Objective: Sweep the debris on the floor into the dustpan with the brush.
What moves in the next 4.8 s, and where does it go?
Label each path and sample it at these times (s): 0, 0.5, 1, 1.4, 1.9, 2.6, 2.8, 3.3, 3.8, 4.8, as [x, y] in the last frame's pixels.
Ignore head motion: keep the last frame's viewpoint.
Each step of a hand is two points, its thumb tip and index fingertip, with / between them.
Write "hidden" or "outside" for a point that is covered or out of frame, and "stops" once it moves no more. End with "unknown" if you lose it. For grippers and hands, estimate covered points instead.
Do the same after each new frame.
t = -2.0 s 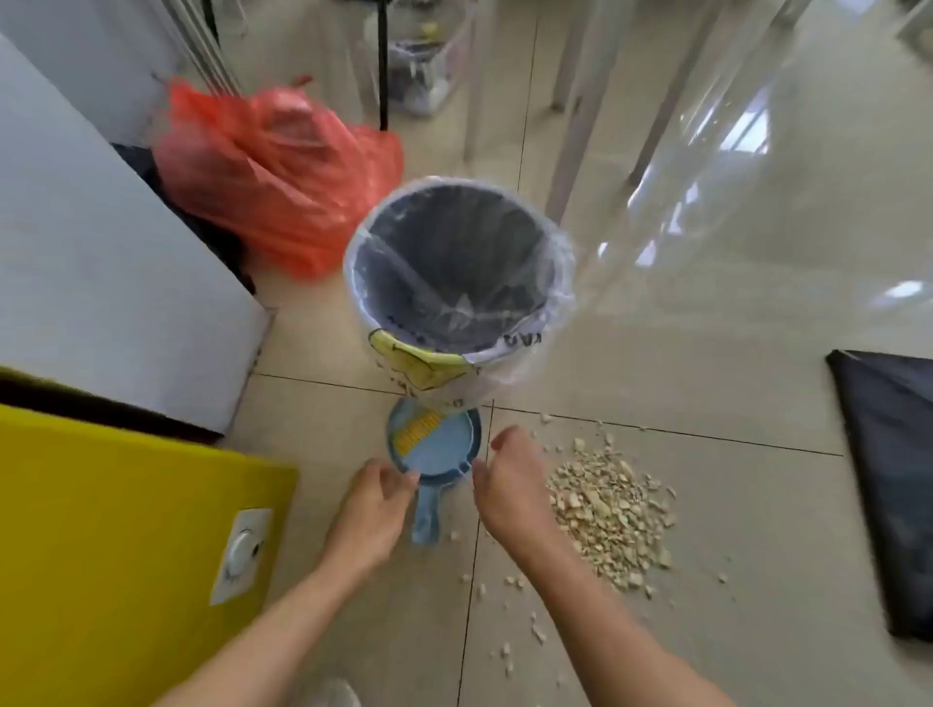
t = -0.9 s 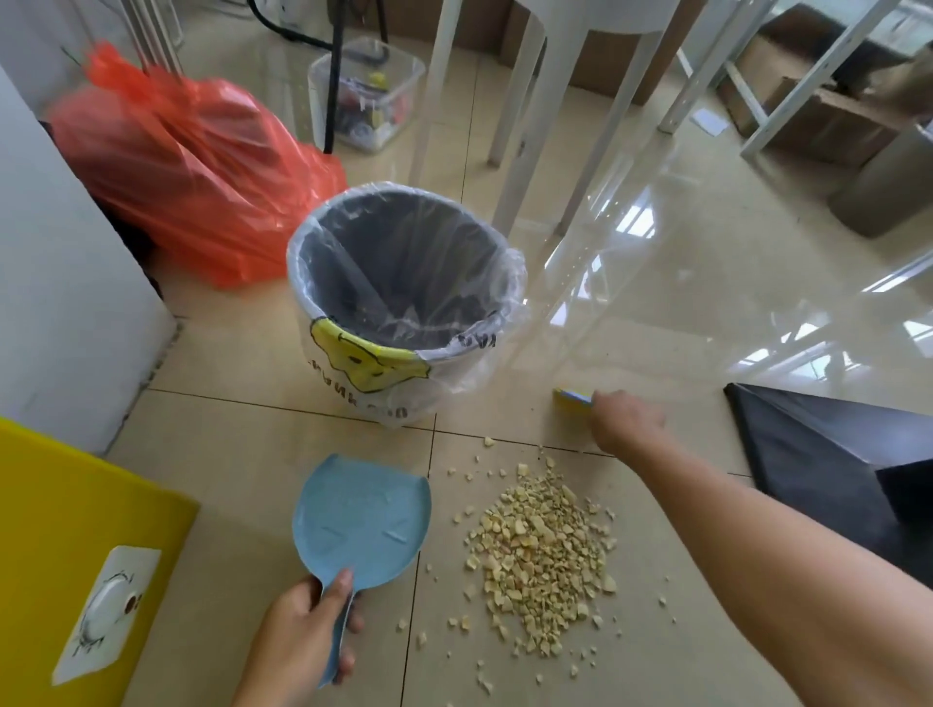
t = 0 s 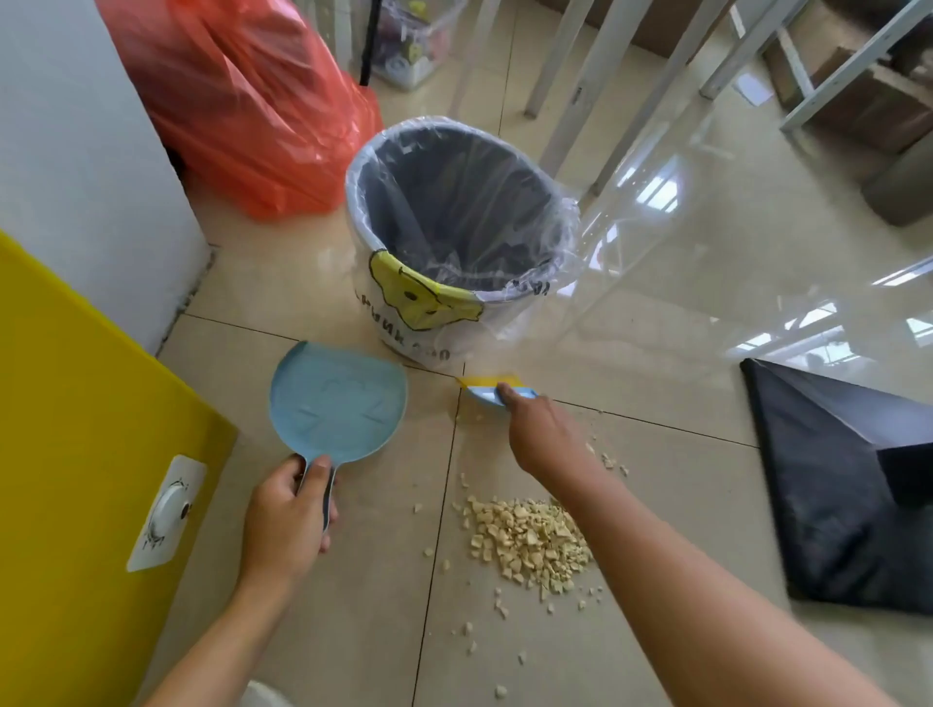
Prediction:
blue plastic dustpan: [337, 405] [368, 419] [328, 395] [338, 410] [390, 444] [413, 471] [420, 480] [445, 510] [463, 545] [467, 544]
blue hand brush with yellow bristles: [497, 391] [513, 492] [443, 487] [510, 529] [547, 556] [534, 605] [494, 696] [551, 635] outside [798, 588]
pile of pale yellow debris: [529, 539] [566, 494] [581, 499] [584, 493] [581, 495] [575, 510] [572, 531] [576, 525] [578, 533] [578, 533]
left hand: [323, 455]/[336, 485] [341, 463]/[342, 498] [310, 447]/[316, 479] [315, 459]/[322, 491] [362, 491]/[356, 527] [381, 517]/[374, 556] [387, 524]/[382, 562] [399, 545]/[383, 583] [415, 572]/[390, 616] [431, 585]/[422, 627]
right hand: [530, 420]/[503, 374] [563, 537]/[517, 477] [470, 506]/[469, 519] [535, 542]/[532, 561] [576, 565]/[583, 582] [567, 600]/[573, 611] [536, 694]/[537, 691] [592, 628]/[585, 622] outside [817, 595]/[814, 603]

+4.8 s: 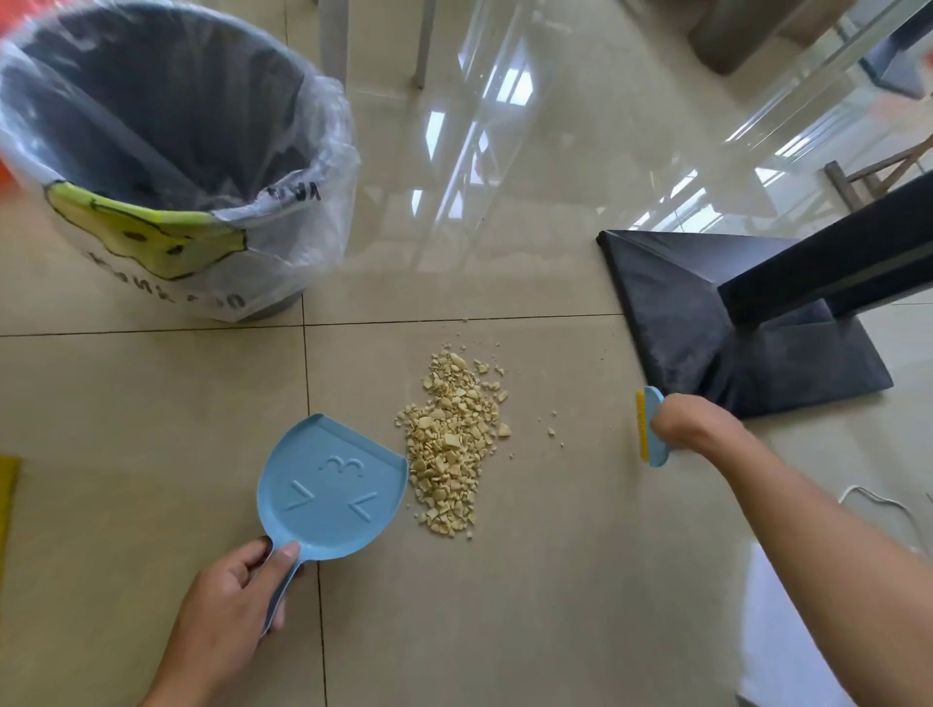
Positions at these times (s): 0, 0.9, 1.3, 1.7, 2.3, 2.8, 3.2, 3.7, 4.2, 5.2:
blue plastic dustpan: [329, 491] [337, 498] [325, 478] [311, 411] [350, 436] [329, 446] [338, 451] [343, 466] [354, 483] [289, 266]
blue hand brush with yellow bristles: [652, 426] [519, 310] [455, 415] [542, 383] [394, 379] [516, 393] [387, 391] [477, 426] [427, 434] [362, 161]
pile of pale yellow debris: [450, 442] [450, 442] [438, 473] [448, 466] [402, 460] [415, 471] [377, 458] [374, 479] [368, 484] [352, 307]
left hand: [296, 544]/[295, 587] [302, 547]/[307, 584] [283, 527]/[264, 578] [259, 425]/[230, 444] [301, 444]/[283, 456] [274, 453]/[255, 465] [285, 457]/[261, 464] [286, 471]/[275, 494] [298, 480]/[282, 498] [189, 280]/[177, 325]
right hand: [671, 426]/[672, 434] [556, 332]/[543, 327] [483, 431]/[474, 440] [565, 408]/[562, 401] [412, 406]/[413, 403] [540, 398]/[535, 396] [408, 423]/[404, 420] [494, 430]/[502, 442] [445, 452]/[445, 455] [426, 195]/[415, 211]

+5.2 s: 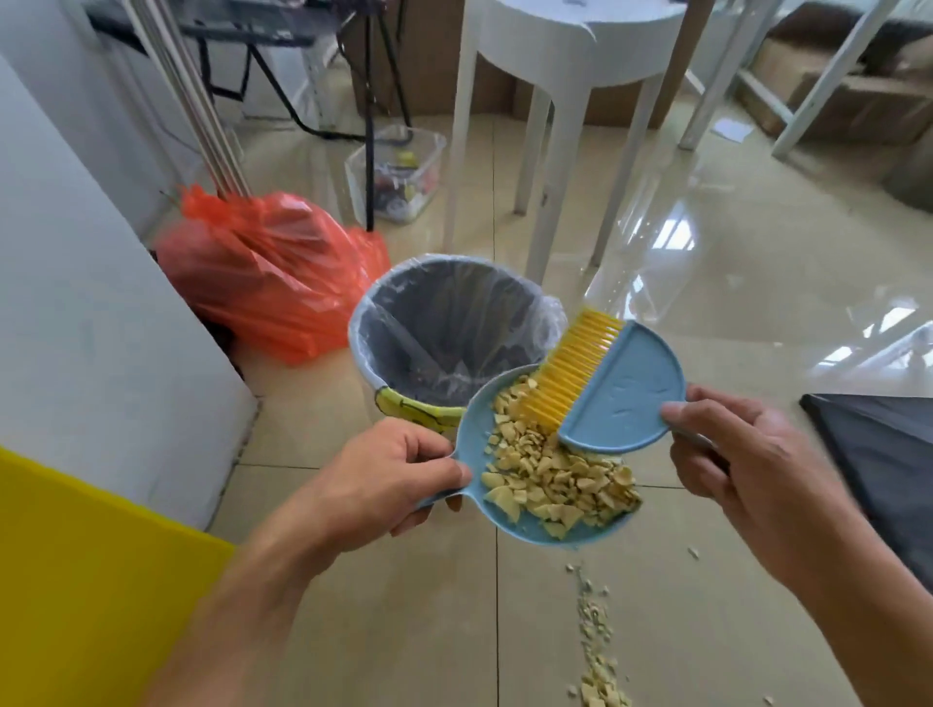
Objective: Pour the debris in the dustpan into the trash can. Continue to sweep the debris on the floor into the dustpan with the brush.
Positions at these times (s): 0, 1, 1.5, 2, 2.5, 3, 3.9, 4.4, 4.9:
blue plastic dustpan: [539, 464] [418, 303] [427, 302] [480, 408] [452, 392] [402, 377] [505, 594] [531, 629] [504, 619]
blue hand brush with yellow bristles: [606, 386] [504, 318] [501, 315] [535, 416] [595, 372] [562, 481] [730, 485] [678, 661] [673, 645]
pile of pale yellow debris: [551, 472] [448, 370] outside outside outside outside outside outside outside
left hand: [467, 470]/[457, 506] [389, 313]/[367, 324] [393, 309]/[383, 321] [452, 425]/[438, 452] [420, 419]/[401, 463] [380, 452]/[394, 500] [472, 641]/[469, 694] [493, 673]/outside [467, 665]/outside
right hand: [661, 413]/[656, 432] [535, 323]/[527, 345] [524, 311]/[526, 329] [558, 405]/[560, 428] [639, 394]/[631, 412] [581, 501]/[580, 511] [780, 511]/[774, 515] outside [684, 698]/[678, 703]

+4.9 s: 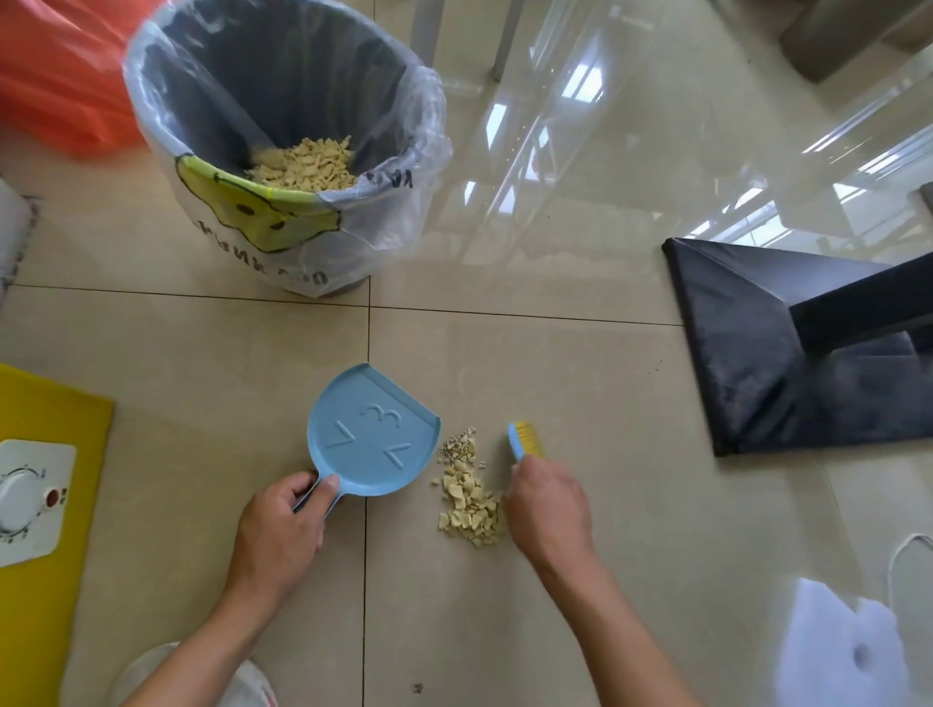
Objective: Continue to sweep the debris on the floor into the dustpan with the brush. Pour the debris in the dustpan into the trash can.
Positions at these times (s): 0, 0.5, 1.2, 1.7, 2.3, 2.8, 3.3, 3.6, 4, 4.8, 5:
blue plastic dustpan: [370, 433] [356, 445] [340, 431] [332, 431] [339, 482] [386, 469] [370, 475] [372, 474] [368, 471] [276, 40] outside
blue hand brush with yellow bristles: [523, 442] [592, 531] [534, 502] [457, 417] [545, 457] [414, 451] [494, 433] [380, 452] [424, 449] [460, 71] [398, 77]
pile of pale yellow debris: [468, 499] [468, 499] [468, 499] [450, 503] [461, 493] [380, 488] [367, 491] [362, 492] [360, 489] [291, 98] [288, 121]
left hand: [331, 474]/[315, 521] [316, 488]/[299, 535] [309, 475]/[316, 506] [293, 472]/[289, 511] [286, 491]/[264, 520] [341, 467]/[325, 487] [318, 475]/[292, 495] [327, 478]/[299, 496] [315, 480]/[290, 499] [232, 104]/[210, 192] [176, 65]/[166, 103]
right hand: [526, 478]/[522, 483] [601, 544]/[600, 565] [551, 501]/[557, 527] [475, 465]/[458, 417] [560, 488]/[555, 485] [428, 478]/[434, 499] [497, 456]/[498, 462] [397, 485]/[395, 482] [423, 484]/[424, 487] [535, 122]/[495, 117] [455, 121]/[425, 95]

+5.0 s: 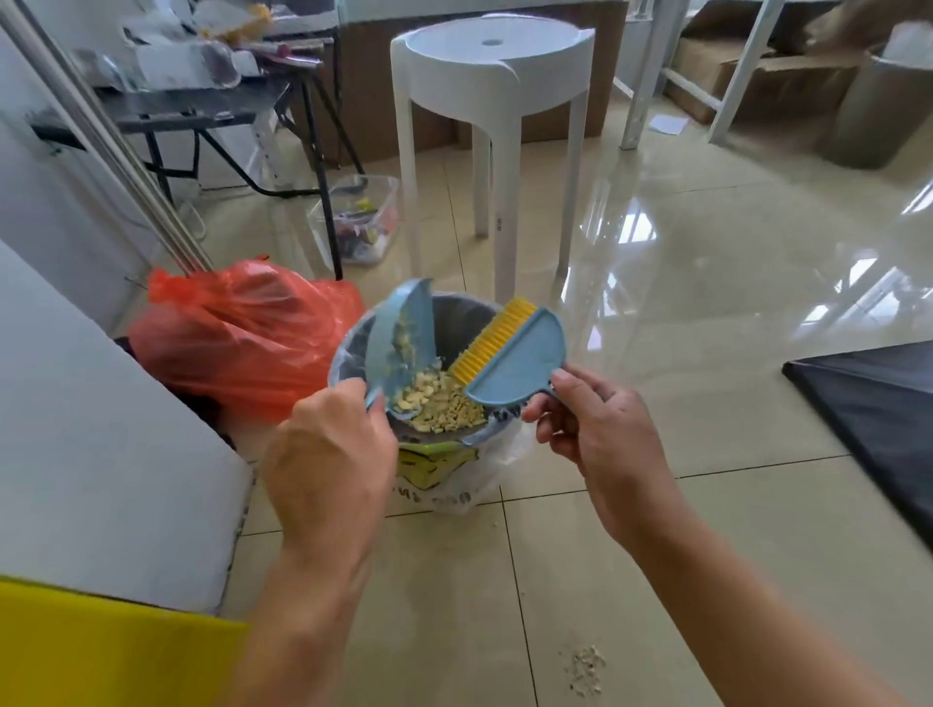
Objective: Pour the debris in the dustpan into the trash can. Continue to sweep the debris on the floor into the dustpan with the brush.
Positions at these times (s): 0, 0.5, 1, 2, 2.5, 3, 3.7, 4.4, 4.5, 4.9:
blue plastic dustpan: [401, 343] [406, 358] [335, 480] [474, 684] [471, 676] [475, 662] [454, 638] [481, 656] stops
blue hand brush with yellow bristles: [510, 356] [535, 396] [431, 556] [747, 535] outside [577, 622] outside outside outside [642, 677]
pile of pale yellow debris: [437, 401] [440, 409] [440, 409] [440, 409] outside outside outside outside outside outside
left hand: [371, 394]/[365, 418] [372, 421]/[368, 403] [319, 578]/[322, 574] outside outside outside outside outside outside outside
right hand: [559, 374]/[532, 361] [582, 430]/[572, 436] [463, 548]/[467, 561] [786, 560]/[792, 570] outside outside/[580, 669] outside [689, 698]/outside outside [664, 650]/[669, 658]

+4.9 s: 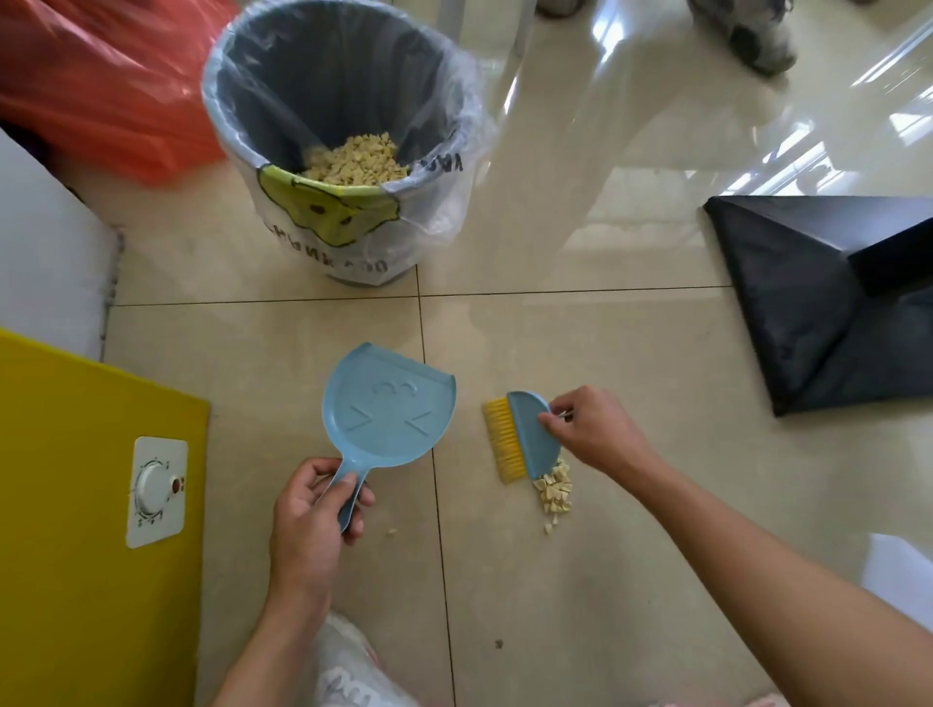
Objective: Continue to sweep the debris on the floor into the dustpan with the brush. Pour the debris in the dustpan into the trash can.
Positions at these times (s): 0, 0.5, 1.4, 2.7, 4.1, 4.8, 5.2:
blue plastic dustpan: [386, 408] [354, 381] [396, 378] [443, 482] [452, 457] [269, 6] [345, 51]
blue hand brush with yellow bristles: [523, 434] [380, 540] [542, 446] [632, 422] [499, 423] [400, 21] [407, 100]
pile of pale yellow debris: [554, 488] [562, 476] [562, 476] [562, 476] [452, 461] [287, 23] [340, 142]
left hand: [350, 473]/[355, 470] [319, 452]/[321, 447] [355, 441]/[358, 440] [377, 497]/[385, 500] [394, 487]/[402, 501] [235, 81]/[247, 86] [278, 151]/[277, 88]
right hand: [545, 415]/[547, 422] [405, 515]/[409, 540] [576, 452]/[573, 474] [647, 439]/[653, 445] [526, 429]/[519, 444] [466, 37]/[481, 39] [460, 110]/[469, 119]

